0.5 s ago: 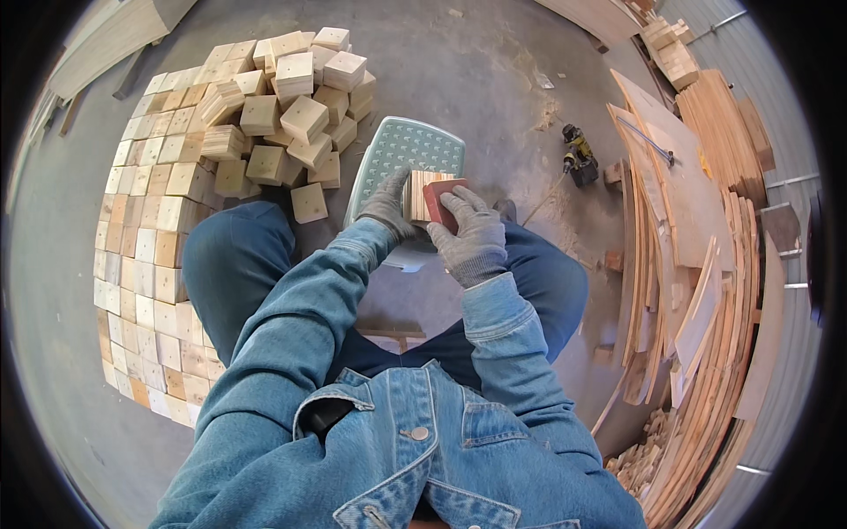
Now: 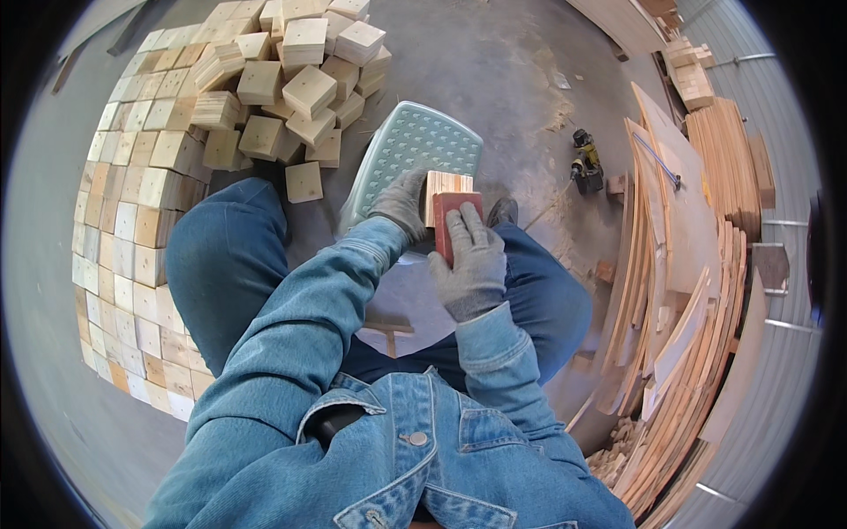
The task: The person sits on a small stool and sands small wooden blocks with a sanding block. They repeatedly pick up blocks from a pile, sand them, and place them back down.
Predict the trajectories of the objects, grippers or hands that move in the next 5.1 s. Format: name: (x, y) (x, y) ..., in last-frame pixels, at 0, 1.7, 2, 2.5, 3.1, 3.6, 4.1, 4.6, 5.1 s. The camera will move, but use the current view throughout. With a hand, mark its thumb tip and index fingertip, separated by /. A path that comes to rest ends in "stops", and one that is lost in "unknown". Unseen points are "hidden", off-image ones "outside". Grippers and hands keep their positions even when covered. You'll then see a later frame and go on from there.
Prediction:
layered wooden block: (449, 196) (452, 193) (443, 193) (449, 197) (439, 200) (436, 199) (452, 199) (440, 201) (430, 205)
red sanding block: (458, 224) (457, 237) (461, 149) (468, 214) (477, 183) (467, 175) (461, 238) (466, 164) (497, 182)
left hand: (438, 219)/(424, 170) (446, 218)/(427, 170) (445, 223)/(427, 167) (441, 221)/(427, 171) (441, 226)/(424, 173) (441, 229)/(421, 171) (444, 222)/(433, 175) (443, 234)/(427, 172) (420, 237)/(402, 175)
right hand: (435, 258)/(452, 212) (441, 266)/(454, 227) (444, 172)/(458, 143) (446, 245)/(464, 209) (455, 209)/(471, 177) (452, 200)/(465, 166) (444, 268)/(458, 233) (448, 191)/(463, 157) (471, 198)/(501, 176)

